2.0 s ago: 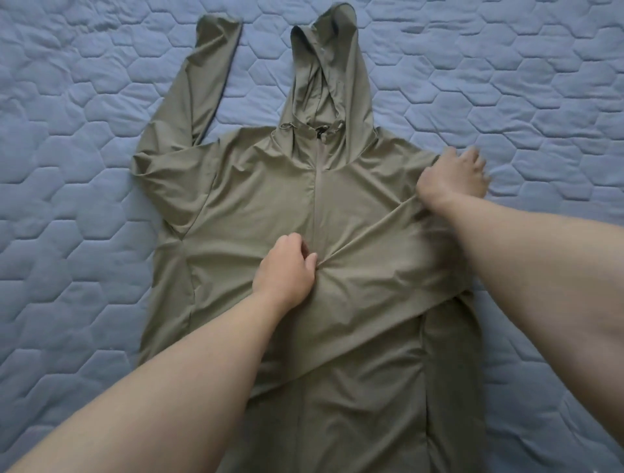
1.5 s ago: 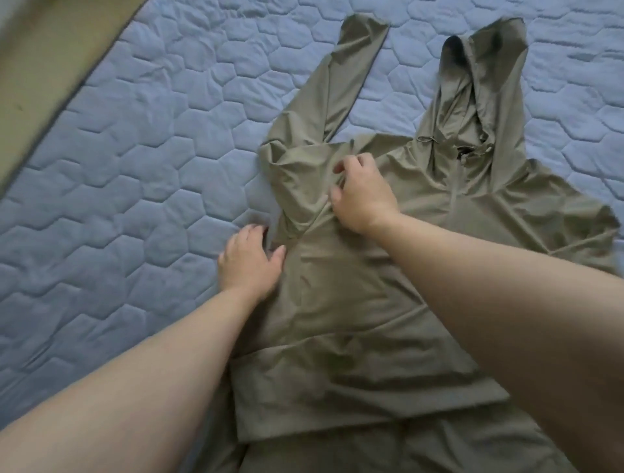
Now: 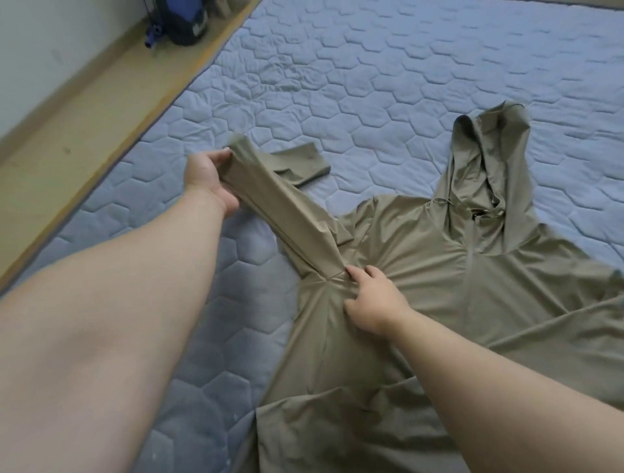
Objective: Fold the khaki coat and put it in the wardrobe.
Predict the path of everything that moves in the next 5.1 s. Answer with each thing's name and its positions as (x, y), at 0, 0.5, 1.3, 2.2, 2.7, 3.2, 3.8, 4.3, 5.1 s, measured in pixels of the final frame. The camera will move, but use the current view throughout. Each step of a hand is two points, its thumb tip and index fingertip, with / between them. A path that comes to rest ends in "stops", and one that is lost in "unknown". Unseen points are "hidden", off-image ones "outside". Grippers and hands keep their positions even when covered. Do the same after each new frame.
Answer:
khaki hooded jacket: (453, 322) (415, 326) (379, 356) (476, 415) (464, 426) (445, 397) (445, 391) (437, 385) (429, 391)
left hand: (235, 155)/(245, 149) (70, 240)/(82, 228) (28, 261)/(32, 259) outside/(483, 457) (346, 347)/(345, 318) (303, 289)/(302, 280) (342, 338)/(362, 314) (385, 376)/(411, 345) (404, 422)/(412, 375)
right hand: (348, 298)/(348, 265) (294, 313)/(299, 272) (194, 303)/(199, 304) outside outside outside outside outside outside

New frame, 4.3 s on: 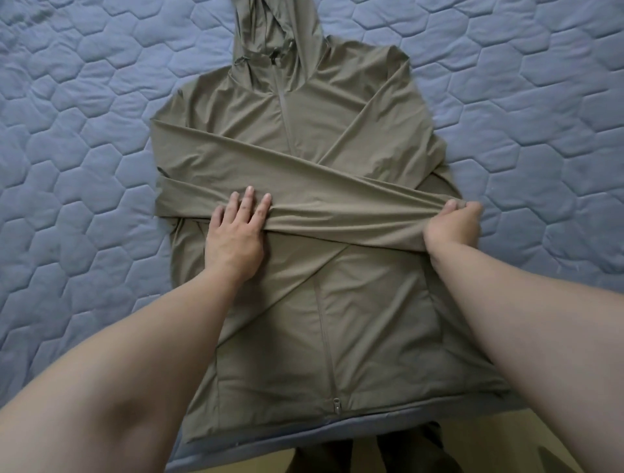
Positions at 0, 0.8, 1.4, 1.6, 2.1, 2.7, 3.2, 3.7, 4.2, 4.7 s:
khaki hooded jacket: (307, 215) (308, 223) (308, 214) (308, 214) (304, 179) (298, 159) (295, 146) (312, 220) (312, 225) (316, 218)
left hand: (254, 228)/(264, 195) (280, 248)/(276, 216) (268, 123)/(255, 118) (253, 72)/(240, 71) (246, 15)/(230, 19) (240, 1)/outside outside (242, 157)/(250, 152) (270, 154)/(251, 156) (203, 101)/(188, 85)
right hand: (456, 202)/(460, 211) (467, 244)/(480, 249) (344, 122)/(343, 116) (326, 72)/(326, 67) (296, 10)/outside outside outside (333, 130)/(327, 125) (318, 153)/(329, 150) (351, 69)/(363, 39)

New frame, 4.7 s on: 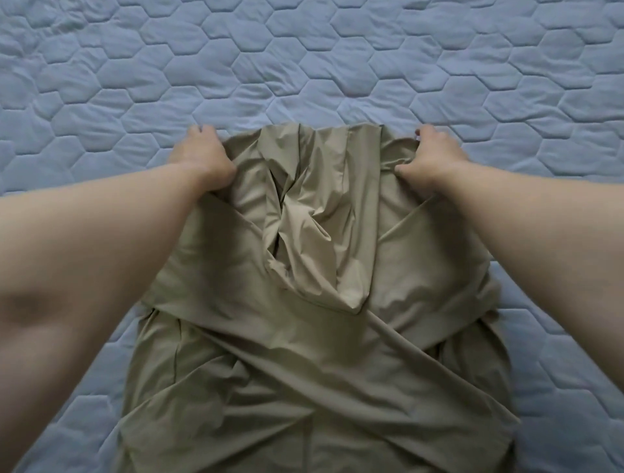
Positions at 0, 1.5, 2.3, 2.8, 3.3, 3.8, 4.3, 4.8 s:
khaki hooded jacket: (322, 322) (308, 447) outside (315, 464) (308, 410) (313, 402) (315, 394) (311, 394)
left hand: (222, 163)/(209, 141) outside outside/(176, 444) (192, 365)/(196, 347) (223, 298)/(220, 264) (308, 348)/(302, 308) (185, 323)/(154, 292) outside/(270, 428)
right hand: (399, 165)/(418, 134) outside outside (440, 366)/(433, 349) (406, 300)/(408, 271) (313, 345)/(319, 304) (440, 334)/(469, 303) (331, 464)/(347, 417)

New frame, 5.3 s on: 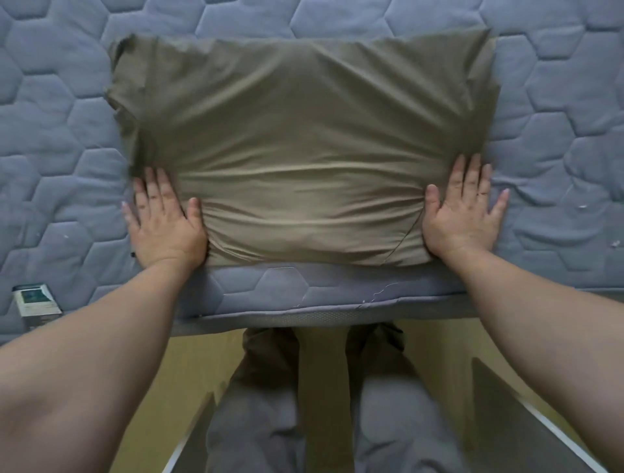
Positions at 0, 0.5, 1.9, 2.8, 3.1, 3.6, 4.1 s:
khaki hooded jacket: (310, 151) (313, 155) (306, 201) (313, 202) (308, 203) (320, 204) (314, 210)
left hand: (190, 198)/(154, 175) (191, 114)/(155, 61) (159, 249)/(165, 239) (307, 191)/(293, 154) (292, 191)/(253, 152) (207, 196)/(170, 165) (313, 194)/(297, 161)
right hand: (436, 186)/(464, 160) (437, 121)/(467, 52) (469, 249)/(462, 234) (320, 191)/(325, 155) (353, 189)/(369, 151) (445, 184)/(472, 156) (319, 183)/(326, 148)

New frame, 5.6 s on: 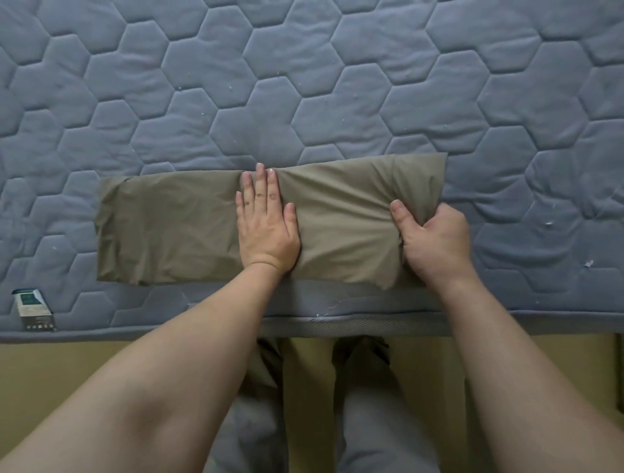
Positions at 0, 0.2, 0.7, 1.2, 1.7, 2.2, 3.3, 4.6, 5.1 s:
khaki hooded jacket: (283, 224) (320, 219) (341, 214) (245, 216) (266, 215) (248, 220) hidden hidden hidden
left hand: (287, 205)/(266, 174) (303, 202)/(294, 165) (346, 204)/(346, 197) (146, 170)/(200, 204) (221, 218)/(190, 213) (204, 219)/(217, 216) unknown
right hand: (394, 200)/(408, 223) (423, 185)/(457, 221) (376, 179)/(412, 221) (163, 241)/(186, 210) (295, 191)/(323, 162) (278, 204)/(299, 226) unknown

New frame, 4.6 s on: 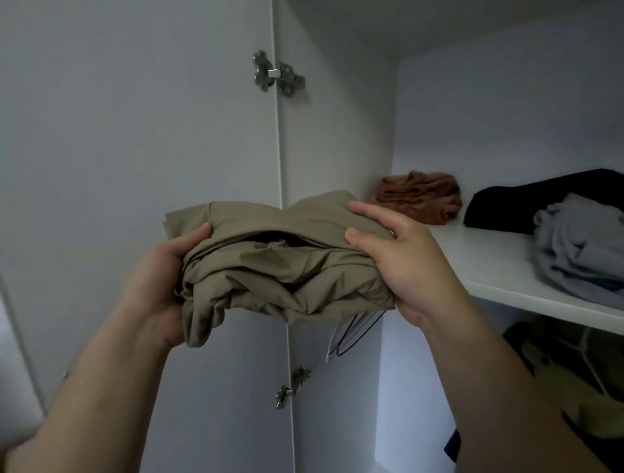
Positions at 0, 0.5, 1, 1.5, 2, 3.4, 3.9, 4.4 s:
khaki hooded jacket: (285, 261) (369, 212) (375, 228) (375, 225) (359, 222) stops
light grey folded garment: (585, 249) (585, 249) (585, 249) (585, 249) (585, 249) (509, 236) (524, 245) (555, 254)
left hand: (215, 228)/(245, 238) (339, 196)/(348, 208) (405, 216)/(404, 222) (399, 213)/(398, 220) (496, 200)/(496, 199) (507, 235)/(503, 242) (571, 188)/(565, 207) (516, 236)/(516, 235)
right hand: (345, 231)/(347, 204) (429, 196)/(435, 185) (433, 215)/(438, 230) (425, 219)/(429, 229) (564, 167)/(571, 181) (533, 241)/(537, 261) (568, 203)/(570, 229) outside/(610, 219)

